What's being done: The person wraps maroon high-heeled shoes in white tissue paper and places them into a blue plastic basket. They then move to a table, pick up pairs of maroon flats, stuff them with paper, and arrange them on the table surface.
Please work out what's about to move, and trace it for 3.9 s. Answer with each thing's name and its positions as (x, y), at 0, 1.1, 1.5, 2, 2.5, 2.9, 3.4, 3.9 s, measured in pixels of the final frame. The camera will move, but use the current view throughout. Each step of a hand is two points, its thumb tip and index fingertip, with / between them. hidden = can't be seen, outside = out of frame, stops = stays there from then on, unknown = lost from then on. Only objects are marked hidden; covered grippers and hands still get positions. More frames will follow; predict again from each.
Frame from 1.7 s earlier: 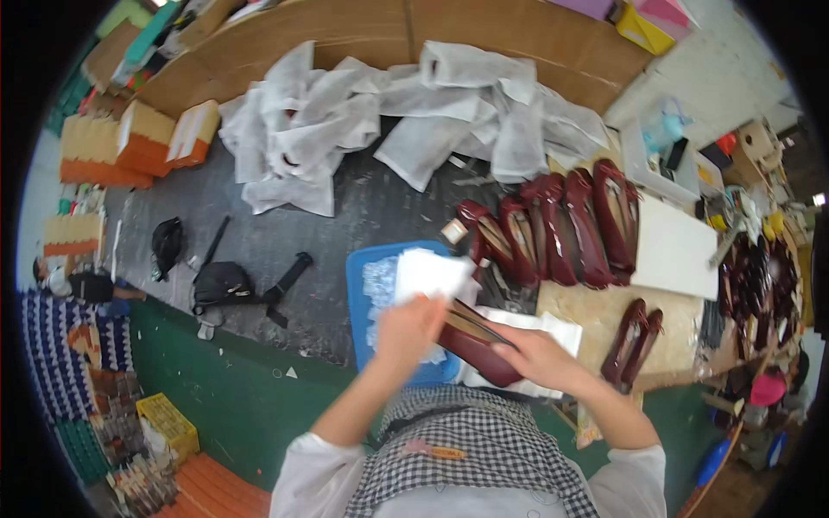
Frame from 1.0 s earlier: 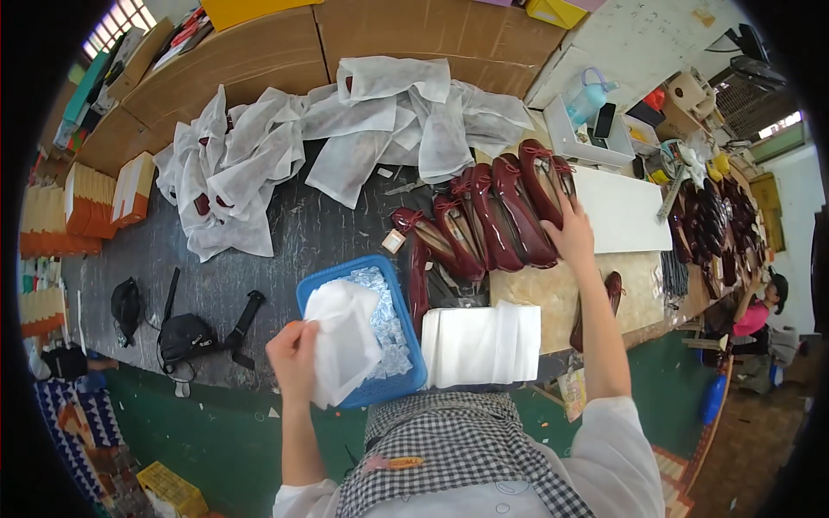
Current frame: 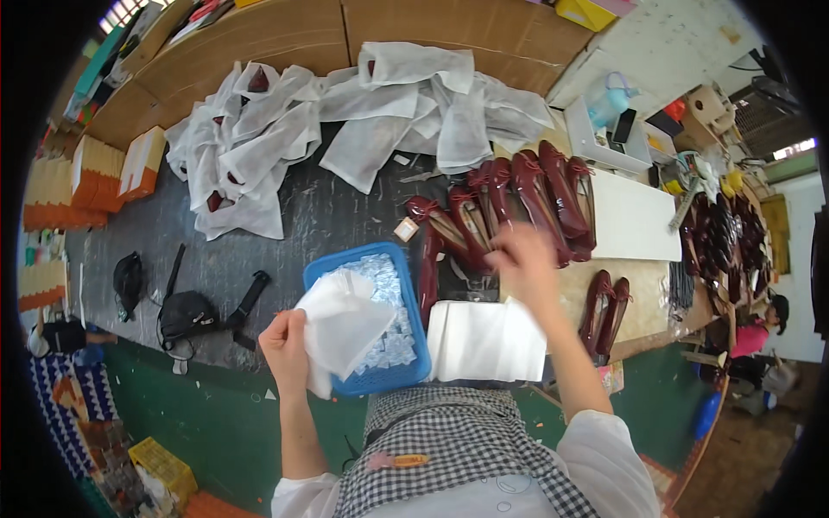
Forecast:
maroon flat shoe: (508, 201) (508, 201) (508, 201) (450, 322) (316, 85) stops
bunch of white tissue sleeves: (342, 324) (352, 307) (383, 286) (364, 270) (343, 306) (374, 293) (384, 300) (390, 296)
left hand: (302, 310)/(308, 316) (343, 303)/(345, 300) (366, 291)/(371, 296) (388, 277)/(383, 274) (313, 303)/(323, 319) (378, 293)/(379, 293) (357, 289)/(359, 290) (380, 292)/(376, 290)
right hand: (494, 254)/(498, 238) (491, 259)/(493, 256) (478, 285)/(479, 281) (498, 358)/(489, 334) (375, 308)/(375, 304) (423, 279)/(424, 281) (456, 278)/(458, 273) (512, 227)/(523, 208)

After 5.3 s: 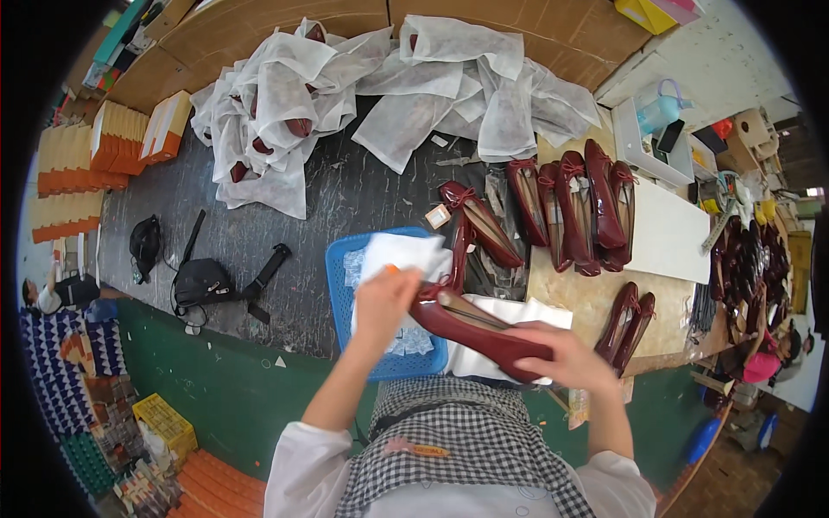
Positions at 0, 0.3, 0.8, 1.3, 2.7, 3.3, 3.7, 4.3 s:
maroon flat shoe: (479, 332) (505, 75) (505, 75) (505, 75) hidden hidden hidden hidden
maroon flat shoe: (482, 224) (482, 224) (484, 228) (455, 313) hidden hidden hidden hidden
maroon flat shoe: (604, 194) (604, 194) (604, 194) (604, 194) (335, 178) (263, 51) (263, 51) hidden
maroon flat shoe: (623, 211) (623, 211) (623, 211) (623, 211) (623, 211) (623, 206) (461, 312) (263, 48)
bunch of white tissue sleeves: (399, 263) (396, 228) (421, 280) (417, 275) (323, 294) (362, 267) (338, 256) (346, 291)
left hand: (421, 288)/(420, 281) (398, 285)/(398, 285) (413, 284)/(409, 281) (461, 322)/(462, 315) (305, 308)/(310, 327) (384, 273)/(382, 283) (393, 260)/(390, 259) (331, 260)/(341, 277)
right hand: (518, 354)/(507, 321) (421, 282)/(418, 254) (508, 255)/(510, 230) (485, 323)/(476, 300) (339, 251)/(343, 230) (600, 247)/(623, 224) (515, 342)/(506, 298) (456, 264)/(460, 252)

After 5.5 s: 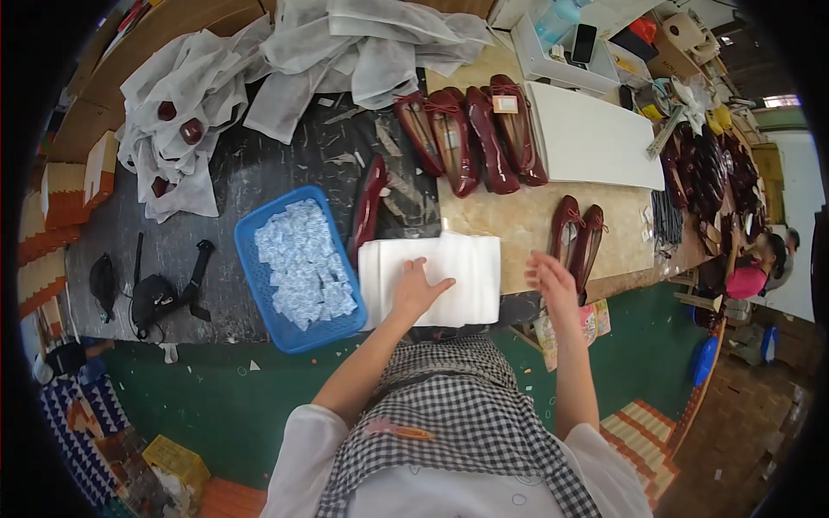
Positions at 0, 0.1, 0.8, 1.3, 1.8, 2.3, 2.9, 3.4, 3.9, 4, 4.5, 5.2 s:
maroon flat shoe: (367, 207) (367, 207) (367, 207) (367, 207) (367, 207) (342, 157) (363, 229) (312, 33) hidden hidden hidden hidden
maroon flat shoe: (453, 140) (453, 140) (453, 140) (453, 140) (453, 140) (453, 140) (453, 140) (453, 140) (442, 175) (410, 241) (327, 7) hidden
maroon flat shoe: (418, 133) (418, 133) (418, 133) (418, 133) (418, 133) (418, 133) (418, 133) (418, 133) (418, 133) (418, 133) (418, 133) (396, 265)
bunch of white tissue sleeves: (430, 278) (430, 278) (431, 281) (349, 280) (277, 288) (283, 267) (284, 249) (279, 242) (299, 224) (298, 214) (298, 222) (321, 217)
left hand: (448, 282)/(419, 261) (453, 277)/(423, 260) (485, 278)/(468, 266) (301, 275)/(313, 281) (257, 284)/(266, 287) (262, 266)/(263, 268) (287, 231)/(289, 231) (268, 250)/(275, 255) (314, 213)/(311, 216) (325, 213)/(324, 214) (279, 224)/(282, 242) (373, 249)/(367, 248)
right hand: (540, 265)/(531, 253) (539, 278)/(529, 269) (536, 278)/(527, 269) (510, 288)/(503, 278) (321, 284)/(326, 283) (362, 198)/(365, 178) (426, 265)/(408, 245) (291, 260)/(295, 256) (474, 227)/(468, 189) (468, 279)/(450, 234) (344, 227)/(341, 225) (431, 289)/(415, 260)

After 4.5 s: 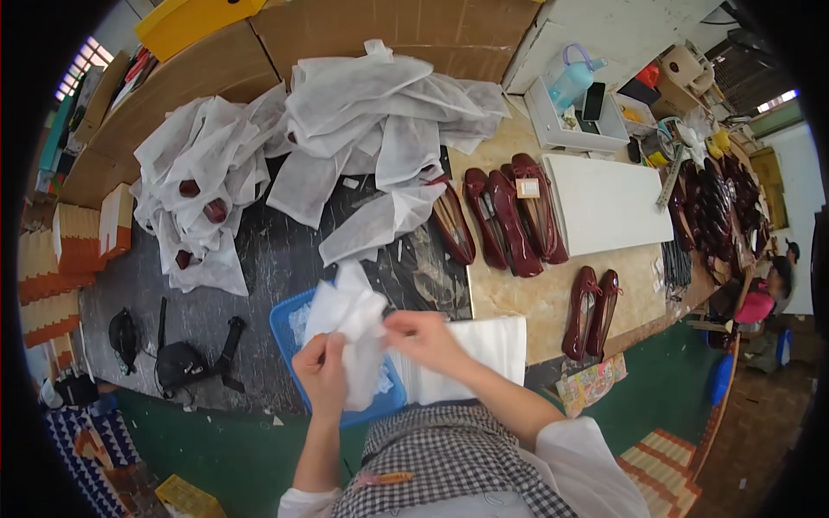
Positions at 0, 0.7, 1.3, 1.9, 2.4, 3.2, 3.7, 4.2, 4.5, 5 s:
maroon flat shoe: (452, 223) (440, 366) (399, 162) (399, 162) hidden hidden hidden hidden hidden hidden
maroon flat shoe: (540, 207) (540, 207) (540, 207) (423, 321) (424, 121) hidden hidden hidden hidden hidden
maroon flat shoe: (513, 223) (513, 223) (513, 223) (513, 223) (513, 223) (382, 259) hidden hidden hidden hidden
maroon flat shoe: (484, 218) (484, 218) (484, 218) (484, 218) (484, 218) (484, 218) (484, 218) (465, 326) (405, 344) (413, 336)
bunch of white tissue sleeves: (347, 330) (371, 326) (361, 329) (399, 301) (385, 335) (362, 240) (362, 306) (331, 294) (327, 295) (363, 297)
left hand: (329, 333)/(333, 348) (419, 352)/(413, 351) (342, 325)/(346, 336) (428, 354)/(424, 355) (358, 319)/(359, 328) (355, 334)/(354, 335) (340, 302)/(328, 291) (379, 291)/(379, 288) (330, 294)/(328, 290) (422, 348)/(424, 340)
right hand: (389, 331)/(386, 327) (473, 386)/(457, 360) (501, 265)/(507, 247) (454, 329)/(438, 314) (491, 283)/(494, 274) (408, 285)/(394, 277) (466, 259)/(479, 246) (520, 345)/(512, 326) (479, 364)/(464, 348) (472, 348)/(462, 333)

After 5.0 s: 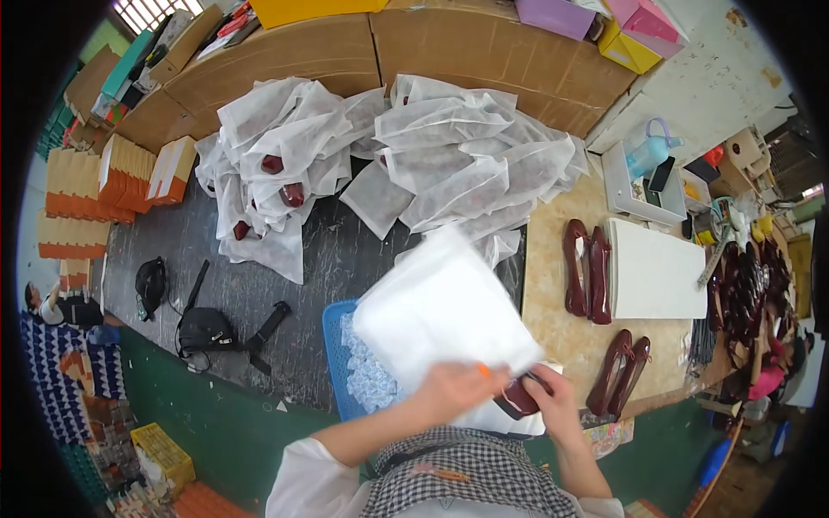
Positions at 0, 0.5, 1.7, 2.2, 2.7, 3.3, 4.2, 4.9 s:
maroon flat shoe: (479, 363) (478, 116) hidden hidden hidden hidden hidden hidden
maroon flat shoe: (576, 267) (576, 267) (576, 267) (514, 342) (507, 144) hidden hidden hidden
bunch of white tissue sleeves: (443, 317) (401, 299) (391, 331) (382, 310) (408, 382) (546, 399) hidden hidden
left hand: (487, 375)/(492, 368) (415, 310)/(413, 325) (397, 311)/(402, 320) (422, 305)/(419, 308) (423, 367)/(428, 376) (579, 376)/(573, 369) (474, 374)/(459, 370) (517, 402)/(504, 381)
right hand: (525, 383)/(519, 368) (481, 331)/(481, 327) (476, 335)/(471, 335) (543, 385)/(543, 347) (443, 399)/(445, 384) (617, 407)/(630, 388) (615, 395)/(614, 383) (586, 395)/(604, 371)

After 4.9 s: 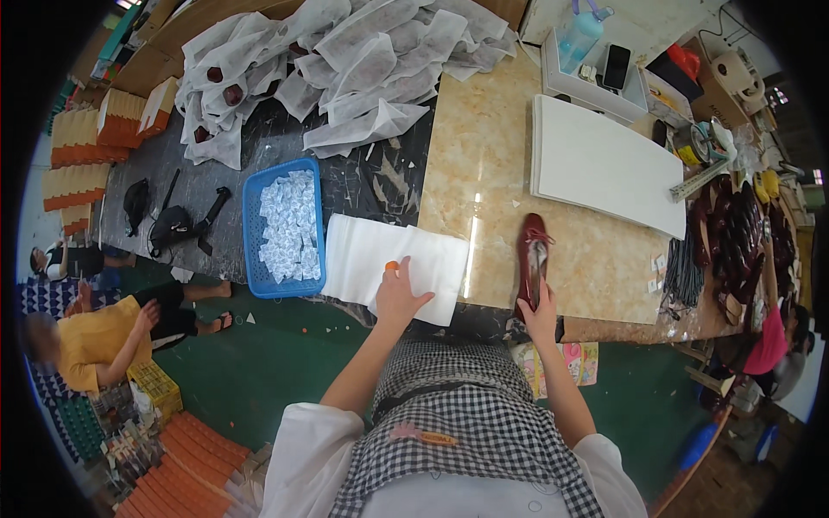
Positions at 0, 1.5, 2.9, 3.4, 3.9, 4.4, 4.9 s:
maroon flat shoe: (532, 265) (528, 272) (528, 272) (519, 271) (377, 287) outside hidden
white tissue sleeve: (392, 268) (394, 269) (364, 291) (362, 266) (326, 253) outside hidden
left hand: (425, 288)/(407, 258) (403, 284)/(398, 272) (410, 277)/(401, 287) (393, 256)/(396, 243) (381, 284)/(379, 254) (317, 270)/(317, 252) (473, 300)/(480, 289)
right hand: (521, 302)/(545, 275) (465, 329)/(462, 310) (415, 307)/(421, 305) (518, 319)/(531, 284) (414, 308)/(406, 279) (276, 318)/(260, 284) (510, 359)/(508, 330)

